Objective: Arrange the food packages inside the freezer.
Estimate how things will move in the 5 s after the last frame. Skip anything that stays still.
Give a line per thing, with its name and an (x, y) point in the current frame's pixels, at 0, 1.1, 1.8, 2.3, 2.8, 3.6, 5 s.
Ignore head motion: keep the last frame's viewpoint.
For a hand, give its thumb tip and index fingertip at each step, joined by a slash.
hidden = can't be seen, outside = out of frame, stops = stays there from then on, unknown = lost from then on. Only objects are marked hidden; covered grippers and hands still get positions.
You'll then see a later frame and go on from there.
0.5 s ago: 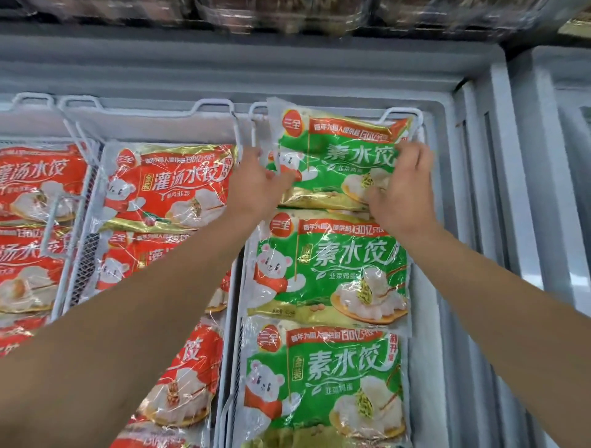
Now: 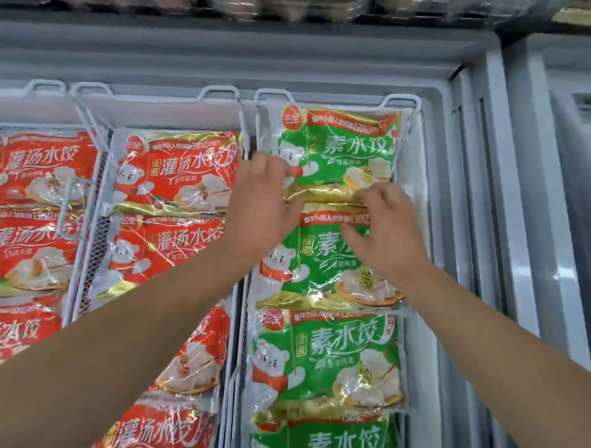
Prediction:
green dumpling package: (336, 152) (333, 175) (335, 168) (331, 163) stops
left hand: (304, 196)/(288, 169) (295, 184)/(278, 136) (330, 197)/(313, 132) (315, 222)/(303, 181) (312, 307)/(305, 230) (283, 424)/(302, 355) outside
right hand: (341, 225)/(356, 190) (368, 192)/(378, 141) (354, 207)/(352, 130) (351, 227)/(357, 179) (347, 303)/(349, 220) (332, 419)/(341, 363) outside

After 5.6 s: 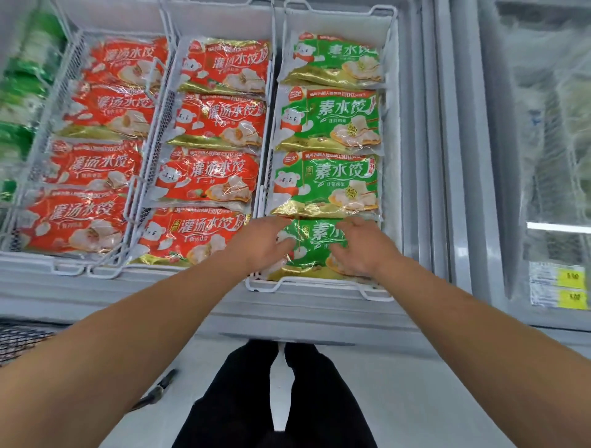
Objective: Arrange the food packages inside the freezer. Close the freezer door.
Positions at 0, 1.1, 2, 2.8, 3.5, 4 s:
sliding glass freezer door: (20, 83) outside outside outside (190, 145) (261, 149)
left hand: (295, 240)/(289, 220) outside outside (141, 240)/(122, 190) (358, 269)/(362, 209) (412, 270)/(415, 212)
right hand: (331, 245)/(339, 223) outside outside (146, 207)/(162, 164) (396, 221)/(397, 183) (452, 228)/(450, 183)

